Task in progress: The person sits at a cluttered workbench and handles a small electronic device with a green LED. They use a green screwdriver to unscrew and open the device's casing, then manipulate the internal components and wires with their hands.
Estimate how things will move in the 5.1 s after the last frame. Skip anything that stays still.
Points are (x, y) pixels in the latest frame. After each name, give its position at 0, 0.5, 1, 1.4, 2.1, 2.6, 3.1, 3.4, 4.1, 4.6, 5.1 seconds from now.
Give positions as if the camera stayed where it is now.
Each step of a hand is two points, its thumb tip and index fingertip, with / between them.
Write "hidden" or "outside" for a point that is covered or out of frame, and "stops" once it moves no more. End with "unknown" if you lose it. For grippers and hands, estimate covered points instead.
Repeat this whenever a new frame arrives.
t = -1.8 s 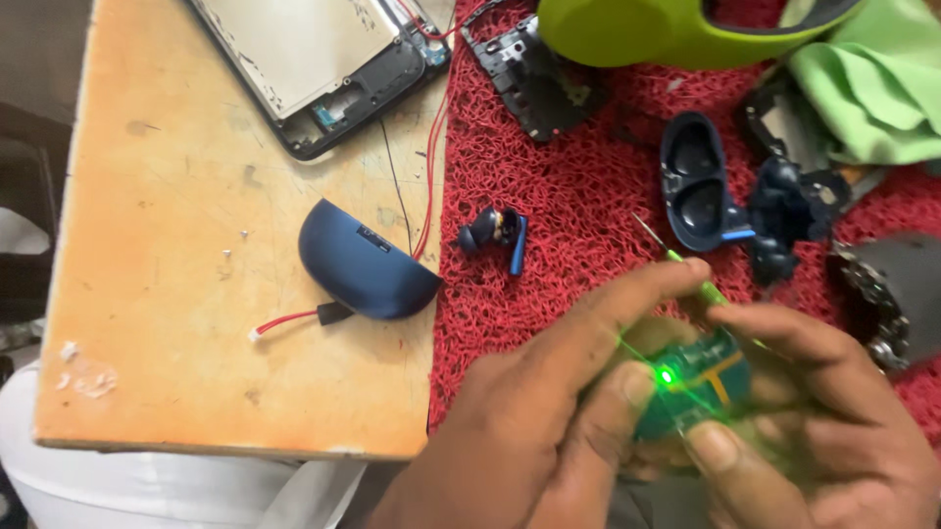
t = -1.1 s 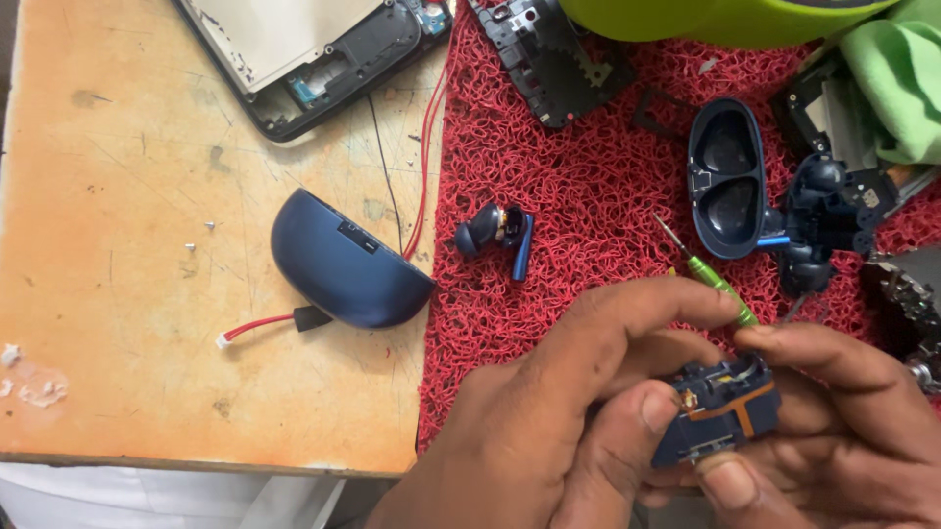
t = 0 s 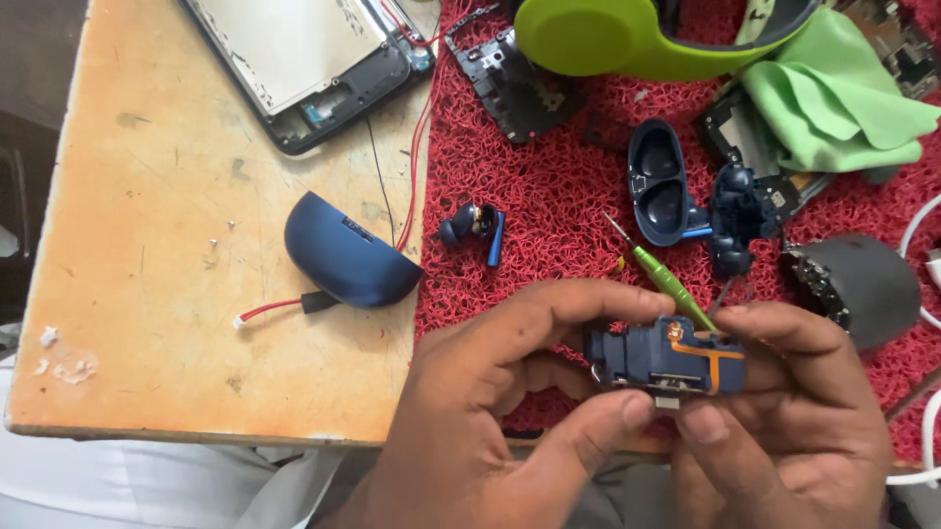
dark blue earbud case inner module with battery and LED: (666, 360) (684, 378) (682, 382) (684, 383) (685, 387) (673, 392) (671, 390) stops
left hand: (642, 410)/(648, 309) (644, 416)/(660, 326) (643, 417)/(653, 334) (645, 418)/(655, 332) (651, 426)/(655, 339) (645, 426)/(645, 344) (673, 447)/(640, 356) stops
right hand: (697, 407)/(736, 322) (714, 422)/(741, 344) (712, 416)/(738, 354) (712, 416)/(737, 359) (719, 419)/(752, 359) (712, 426)/(735, 374) (700, 418)/(736, 381) (699, 421)/(739, 382) (698, 417)/(739, 369) (702, 427)/(737, 375) (702, 431)/(736, 379)

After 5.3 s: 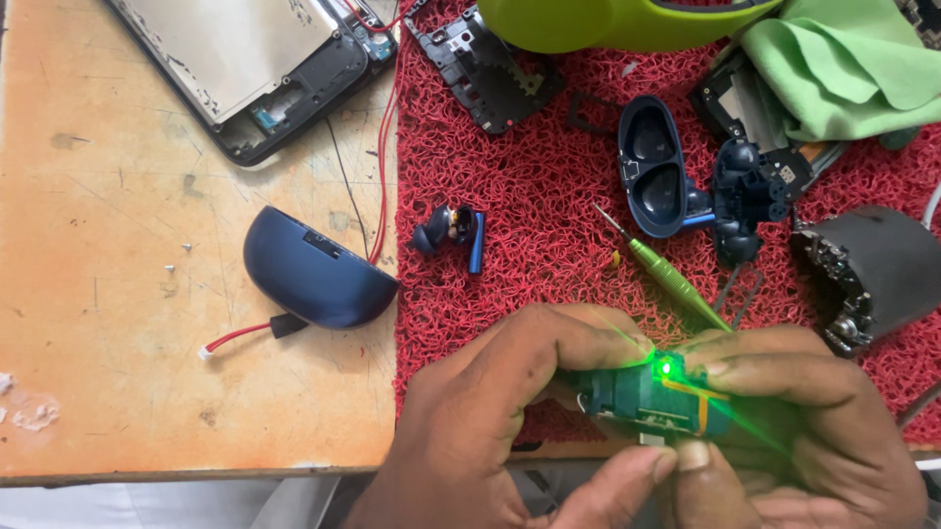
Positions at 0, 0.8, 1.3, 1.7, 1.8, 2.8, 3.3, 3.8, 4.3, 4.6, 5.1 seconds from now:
dark blue earbud case inner module with battery and LED: (654, 397) (659, 403) (659, 403) (661, 400) (663, 398) (664, 428) (670, 445) (666, 435) (677, 449) stops
left hand: (663, 469)/(619, 363) (663, 475)/(625, 364) (666, 479)/(625, 365) (667, 474)/(629, 359) (663, 472)/(635, 352) (667, 500)/(645, 386) (687, 513)/(647, 431) (679, 498)/(658, 440) (682, 490)/(627, 475) (685, 481)/(618, 477) (688, 483)/(631, 466)
right hand: (696, 433)/(732, 376) (696, 440)/(737, 381) (699, 440)/(742, 381) (706, 436)/(740, 376) (717, 439)/(743, 374) (735, 473)/(735, 404) (748, 491)/(749, 424) (741, 468)/(769, 403) (777, 474)/(730, 400) (785, 481)/(733, 404) (797, 477)/(739, 410)

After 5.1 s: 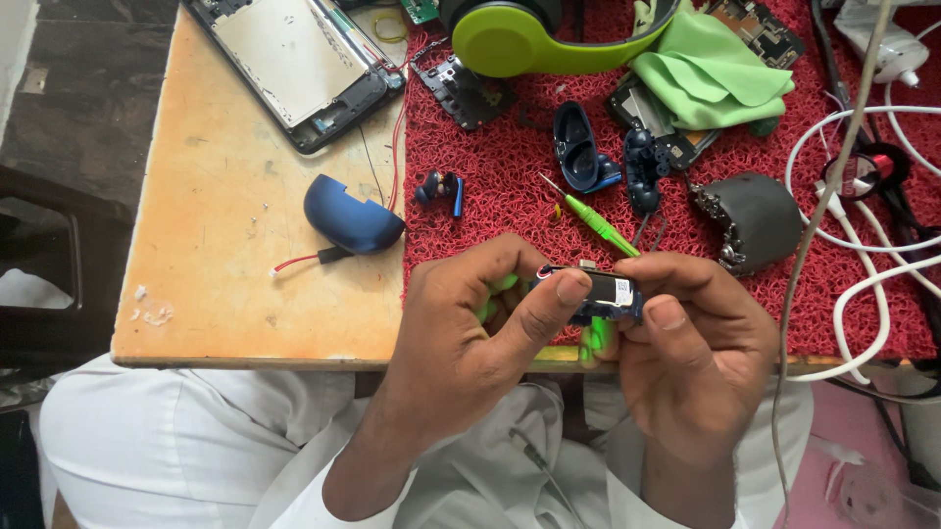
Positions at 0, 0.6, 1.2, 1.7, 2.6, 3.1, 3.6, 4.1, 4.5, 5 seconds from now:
left hand: (580, 283)/(559, 302) (578, 283)/(555, 303) (578, 283)/(546, 307) (575, 282)/(546, 310) (576, 281)/(546, 310) (574, 282)/(567, 284) (574, 286)/(560, 295) (564, 270)/(550, 296) (564, 270)/(549, 300) (562, 275)/(541, 308)
right hand: (670, 302)/(639, 276) (666, 301)/(639, 274) (662, 301)/(635, 275) (662, 297)/(631, 271) (662, 297)/(630, 268) (653, 300)/(640, 258) (644, 289)/(624, 284) (597, 325)/(616, 273) (584, 326)/(614, 267) (580, 324)/(610, 278)

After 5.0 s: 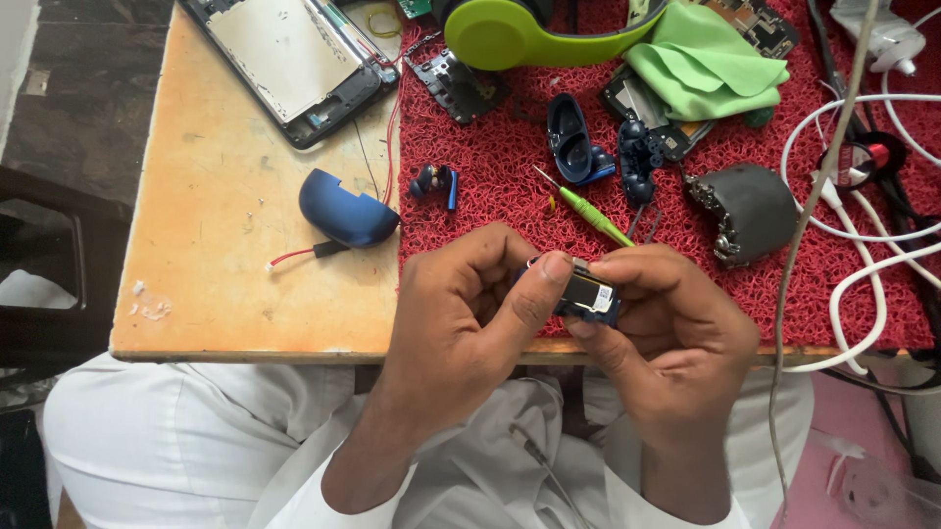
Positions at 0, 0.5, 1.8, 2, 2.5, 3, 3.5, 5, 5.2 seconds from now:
dark blue earbud case inner module with battery and LED: (576, 291) (574, 292) (582, 282) (582, 283) (575, 282) (566, 287) (578, 270) stops
left hand: (556, 265)/(536, 298) (555, 268)/(541, 298) (519, 251)/(544, 300) (522, 251)/(541, 304) (569, 295)/(551, 294) (569, 298)/(560, 285) (595, 308)/(574, 270) (583, 300)/(555, 280) (582, 301)/(554, 280)
right hand: (575, 315)/(604, 268) (579, 314)/(603, 273) (586, 308)/(614, 271) (585, 308)/(613, 272) (587, 308)/(622, 273) (583, 321)/(618, 278) (594, 295)/(626, 261) (589, 304)/(612, 296) (588, 301)/(610, 292)

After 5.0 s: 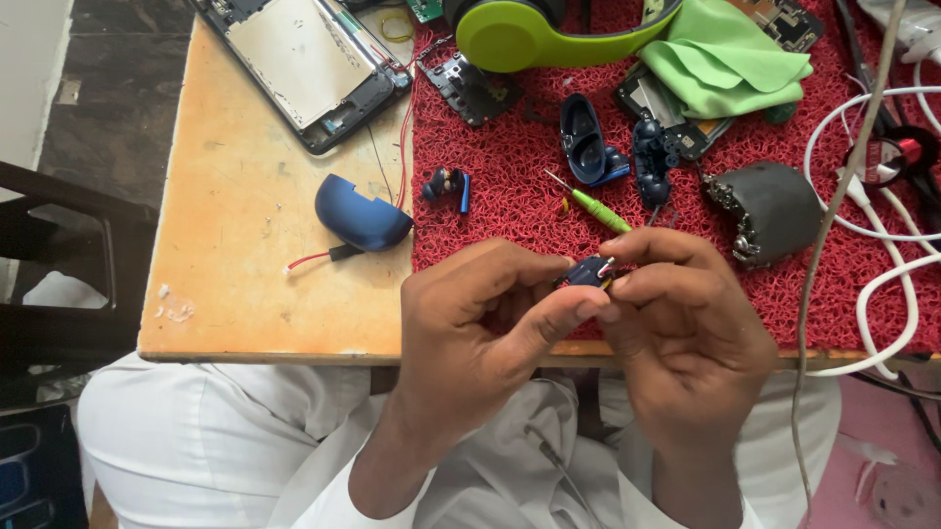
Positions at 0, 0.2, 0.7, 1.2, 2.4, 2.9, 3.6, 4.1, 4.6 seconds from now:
dark blue earbud case inner module with battery and LED: (590, 275) (587, 275) (584, 276) (586, 303) (591, 280) (595, 283) (593, 276) (590, 280) (576, 271)
left hand: (592, 298)/(565, 278) (591, 299)/(564, 278) (588, 296)/(555, 294) (570, 267)/(555, 286) (579, 293)/(578, 258) (582, 302)/(577, 260) (582, 290)/(577, 249) (572, 285)/(576, 251) (552, 262)/(586, 251)
right hand: (599, 303)/(623, 294) (599, 299)/(620, 290) (589, 296)/(613, 285) (608, 296)/(627, 251) (620, 282)/(622, 241) (619, 297)/(636, 249) (620, 287)/(622, 264) (628, 283)/(621, 268) (650, 297)/(633, 252)

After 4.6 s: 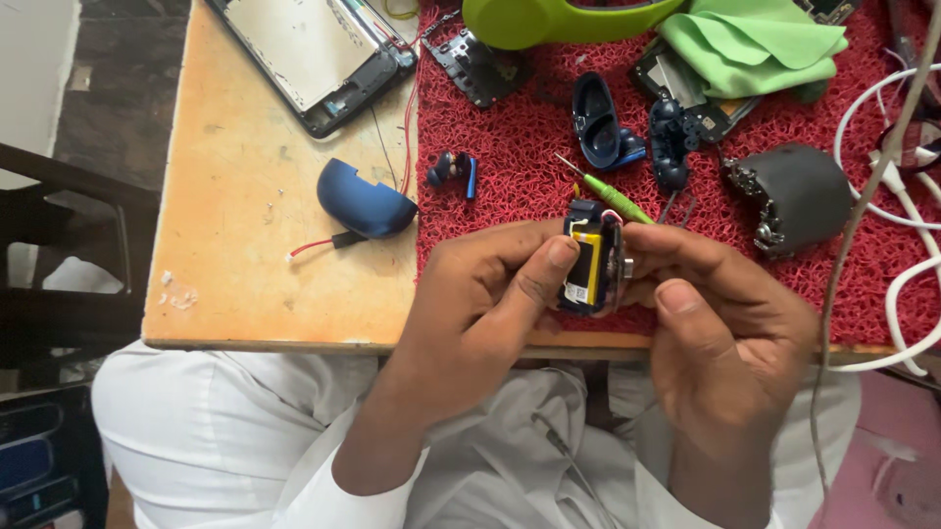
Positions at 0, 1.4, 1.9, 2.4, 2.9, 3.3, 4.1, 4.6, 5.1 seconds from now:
dark blue earbud case inner module with battery and LED: (591, 260) (595, 285) (600, 284) (601, 297) (614, 325) (617, 337) (605, 340) (633, 323) (627, 318)
left hand: (565, 251)/(602, 239) (569, 301)/(587, 236) (583, 308)/(598, 248) (581, 321)/(575, 279) (602, 362)/(603, 311) (610, 376)/(612, 329) (613, 375)/(603, 332) (601, 348)/(630, 291) (591, 349)/(623, 289)
right hand: (670, 289)/(653, 240) (612, 336)/(698, 255) (635, 326)/(705, 255) (670, 325)/(680, 275) (678, 328)/(662, 296) (660, 334)/(646, 305) (640, 331)/(650, 320) (659, 340)/(701, 298) (647, 344)/(689, 305)

